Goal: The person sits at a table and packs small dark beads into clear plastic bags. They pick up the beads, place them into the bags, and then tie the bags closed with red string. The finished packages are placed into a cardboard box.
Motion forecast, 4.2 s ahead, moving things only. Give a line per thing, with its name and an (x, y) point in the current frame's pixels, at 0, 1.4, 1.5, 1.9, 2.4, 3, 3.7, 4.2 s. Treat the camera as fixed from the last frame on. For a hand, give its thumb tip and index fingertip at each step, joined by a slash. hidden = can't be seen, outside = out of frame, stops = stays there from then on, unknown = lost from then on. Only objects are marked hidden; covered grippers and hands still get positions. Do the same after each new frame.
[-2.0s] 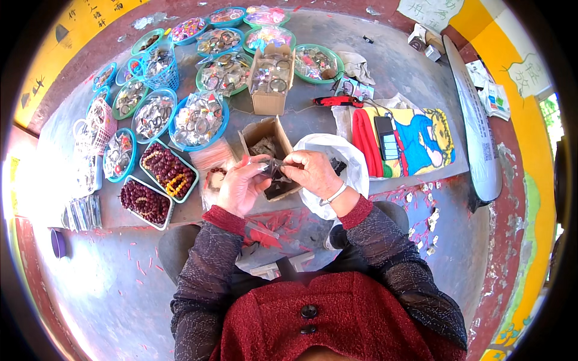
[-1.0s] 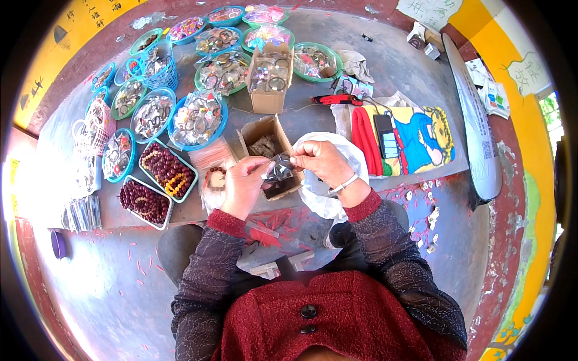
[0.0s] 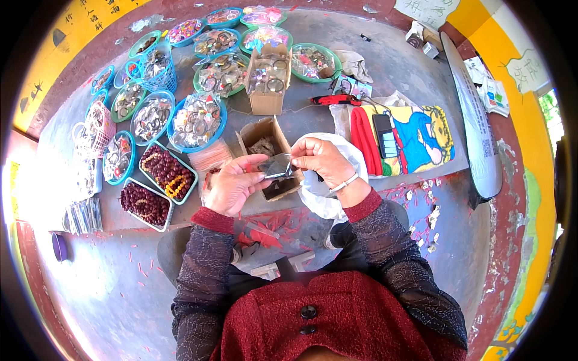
clear plastic bag filled with dark beads: (277, 167) (276, 165) (277, 166) (278, 166) (274, 160) (278, 156) (280, 162) (272, 154)
left hand: (258, 173)/(265, 158) (266, 178)/(270, 157) (266, 178)/(270, 157) (269, 180)/(272, 156) (257, 168)/(258, 153) (270, 165)/(273, 160) (279, 171)/(282, 163) (270, 166)/(272, 160)
right hand: (295, 161)/(293, 154) (296, 160)/(292, 152) (297, 160)/(293, 152) (296, 162)/(292, 155) (291, 162)/(291, 142) (278, 174)/(281, 160) (289, 154)/(284, 155) (288, 160)/(290, 160)

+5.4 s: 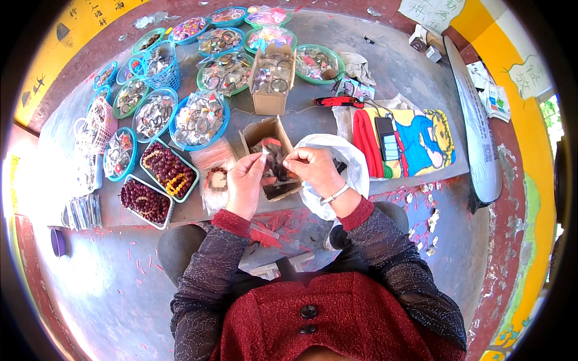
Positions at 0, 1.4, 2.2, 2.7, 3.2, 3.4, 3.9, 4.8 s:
clear plastic bag filled with dark beads: (275, 161) (274, 159) (275, 162) (282, 169) (281, 167) (284, 174) (285, 179) (287, 173)
left hand: (261, 159)/(266, 154) (258, 159)/(261, 153) (262, 161)/(268, 153) (267, 161)/(280, 159) (270, 163)/(279, 157) (279, 167)/(285, 162) (281, 174)/(284, 162) (283, 171)/(286, 164)
right hand: (286, 163)/(287, 165) (290, 158)/(288, 162) (286, 162)/(285, 165) (298, 147)/(293, 152) (299, 151)/(300, 147) (291, 165)/(291, 161) (290, 172)/(291, 167) (301, 160)/(304, 160)

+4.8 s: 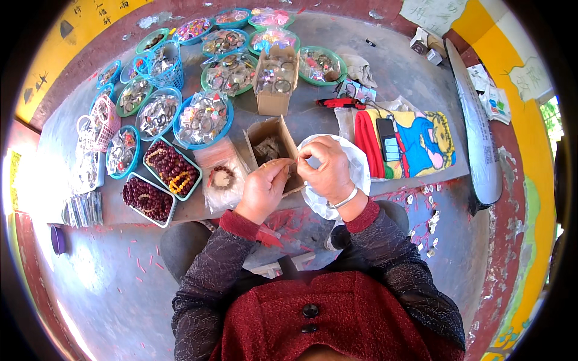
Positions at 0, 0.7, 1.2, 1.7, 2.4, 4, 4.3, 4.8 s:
clear plastic bag filled with dark beads: (290, 171) (279, 177) (282, 179) (275, 171) (289, 176) (286, 177) (286, 176) (295, 165)
left hand: (286, 169)/(289, 163) (266, 165)/(278, 164) (265, 165)/(278, 162) (259, 163)/(270, 158) (276, 169)/(282, 166) (277, 168)/(284, 167) (273, 167)/(282, 165) (240, 151)/(251, 143)
right hand: (304, 159)/(307, 158) (455, 227)/(458, 225) (410, 166)/(407, 162) (287, 164)/(284, 158) (296, 164)/(292, 160) (292, 167)/(291, 162) (294, 164)/(294, 166) (305, 152)/(302, 150)

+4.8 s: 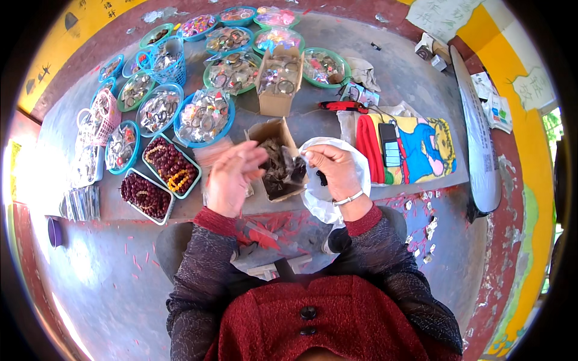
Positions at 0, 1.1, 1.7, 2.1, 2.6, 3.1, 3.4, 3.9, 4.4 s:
clear plastic bag with red strip: hidden hidden hidden hidden (222, 175) (254, 160) (275, 193) (295, 166) (286, 173)
left hand: (241, 152)/(252, 144) (223, 182)/(223, 179) (223, 188)/(218, 178) (224, 189)/(224, 183) (223, 177)/(222, 176) (241, 159)/(244, 154) (262, 192)/(268, 185) (282, 197)/(278, 180) (277, 184)/(282, 181)
right hand: (307, 156)/(304, 153) (335, 141)/(328, 135) (329, 148)/(321, 145) (368, 129)/(361, 124) (355, 134)/(348, 131) (310, 160)/(301, 158) (278, 195)/(271, 194) (307, 177)/(308, 175) (303, 182)/(299, 180)

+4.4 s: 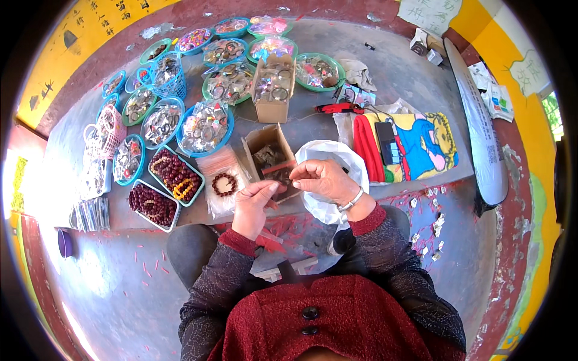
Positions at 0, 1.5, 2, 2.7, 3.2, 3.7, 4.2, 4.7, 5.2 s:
clear plastic bag with red strip: (280, 176) (277, 179) (274, 186) (274, 206) (271, 209) (273, 176) (260, 175) (274, 181) (279, 182)
black bead bracelet: (323, 179) (323, 179) (323, 179) (323, 179) (323, 179) (323, 179) (321, 169) (284, 169) (283, 173)
left hand: (272, 187)/(277, 184) (266, 185)/(272, 179) (272, 187)/(278, 186) (267, 201)/(269, 200) (265, 203)/(269, 197) (256, 173)/(260, 168) (247, 168)/(250, 166) (268, 179)/(266, 177) (269, 176)/(269, 176)
right hand: (296, 183)/(293, 182) (299, 181)/(300, 179) (290, 196)/(288, 183) (288, 199)/(288, 200) (284, 211)/(286, 209) (330, 170)/(333, 169) (322, 171)/(328, 169) (294, 176)/(291, 160) (292, 180)/(292, 168)

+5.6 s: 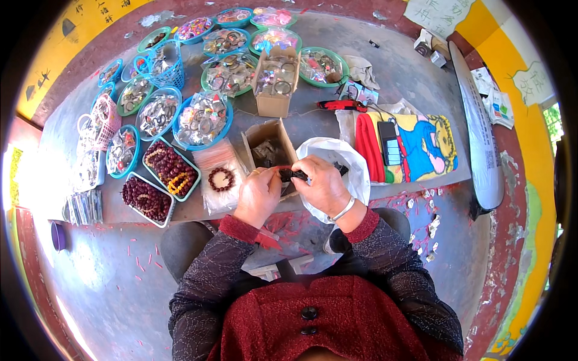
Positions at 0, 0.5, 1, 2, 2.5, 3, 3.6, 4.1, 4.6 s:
clear plastic bag with red strip: (284, 180) (290, 186) (287, 185) (289, 178) (283, 167) (285, 168) (287, 168) (289, 166) (292, 163)
left hand: (275, 175)/(277, 171) (284, 179)/(291, 176) (281, 177)/(289, 175) (289, 183)/(290, 169) (284, 178)/(288, 169) (283, 175)/(291, 167) (277, 172)/(284, 164) (277, 172)/(282, 170) (277, 173)/(279, 170)
right hand: (297, 180)/(299, 171) (297, 182)/(298, 171) (296, 183)/(297, 178) (296, 182)/(296, 177) (295, 172)/(296, 149) (293, 171)/(287, 162) (298, 166)/(295, 164) (303, 161)/(299, 161) (307, 157)/(304, 157)

